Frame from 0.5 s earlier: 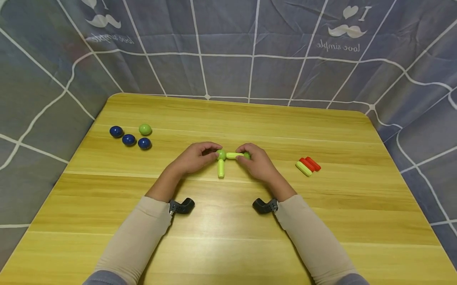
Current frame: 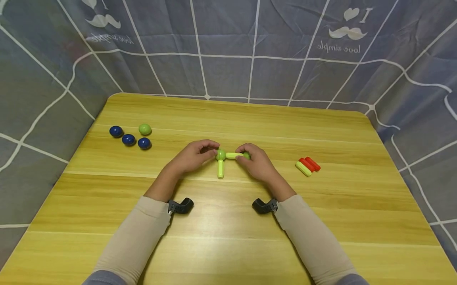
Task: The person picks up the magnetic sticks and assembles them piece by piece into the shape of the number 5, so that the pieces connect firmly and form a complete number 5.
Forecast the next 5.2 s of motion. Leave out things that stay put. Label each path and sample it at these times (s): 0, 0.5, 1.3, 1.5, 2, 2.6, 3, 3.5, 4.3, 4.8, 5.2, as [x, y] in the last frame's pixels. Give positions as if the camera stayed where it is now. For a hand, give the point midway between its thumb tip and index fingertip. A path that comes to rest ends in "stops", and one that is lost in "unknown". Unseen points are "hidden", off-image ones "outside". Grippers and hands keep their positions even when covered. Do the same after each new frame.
dark blue magnetic ball: [144, 143] [144, 143] [144, 143] [144, 143] [145, 145] [149, 146] [167, 151] [198, 170] [217, 185] [220, 184] [220, 183]
left hand: [216, 149] [187, 132] [151, 134] [149, 139] [146, 144] [149, 147] [164, 151] [197, 172] [215, 187] [218, 187] [218, 184]

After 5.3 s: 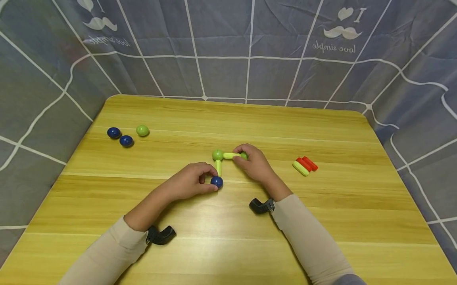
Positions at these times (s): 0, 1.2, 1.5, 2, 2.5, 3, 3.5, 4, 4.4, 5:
left hand: [214, 184] [215, 184] [215, 184] [215, 180] [214, 177] [214, 174] [214, 175] [215, 179] stops
right hand: [231, 156] [216, 153] [212, 152] [211, 152] [211, 152] [212, 151] [212, 152] [222, 143] [261, 145] [299, 167]

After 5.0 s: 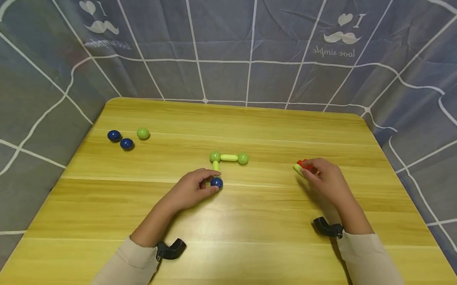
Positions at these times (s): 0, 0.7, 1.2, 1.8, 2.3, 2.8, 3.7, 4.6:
yellow-green magnetic stick: [299, 170] [293, 175] [290, 176] [282, 174] [269, 174] [258, 176] [242, 181] [233, 185]
right hand: [300, 169] [292, 178] [289, 179] [282, 176] [269, 177] [258, 178] [242, 183] [233, 185]

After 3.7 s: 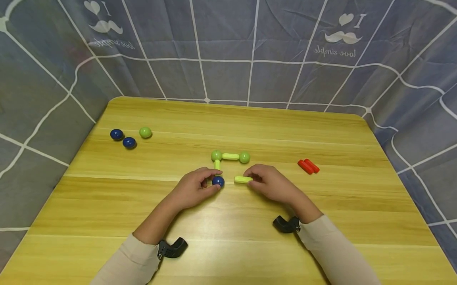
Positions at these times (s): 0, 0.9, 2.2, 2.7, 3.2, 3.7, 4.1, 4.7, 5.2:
yellow-green magnetic stick: [243, 180] [235, 183] stops
right hand: [244, 182] [235, 184] [238, 177] [243, 156] [243, 154] [242, 154] [243, 149] [235, 140] [219, 134]

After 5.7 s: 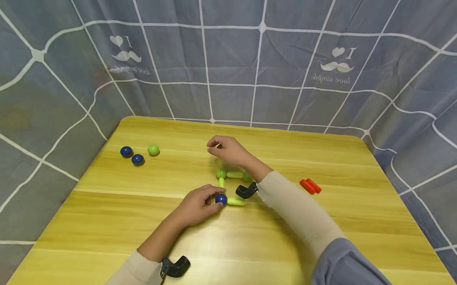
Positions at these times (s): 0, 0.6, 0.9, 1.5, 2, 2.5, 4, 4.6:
left hand: [222, 199] [220, 200] [221, 197] [221, 197] [221, 197] [222, 196] [161, 146] [155, 148]
right hand: [205, 149] [184, 148] [192, 149] [225, 163] [240, 171] stops

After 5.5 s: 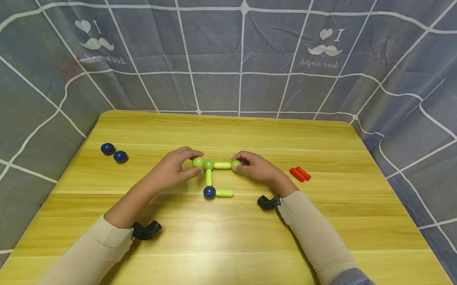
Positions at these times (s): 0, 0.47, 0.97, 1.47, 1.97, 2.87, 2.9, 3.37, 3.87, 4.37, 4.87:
light green magnetic ball: [199, 163] [231, 182] [237, 184] [238, 183] [239, 188] stops
left hand: [199, 163] [232, 183] [238, 185] [239, 186] [240, 189] [239, 194] [239, 194] [240, 195] [237, 195] stops

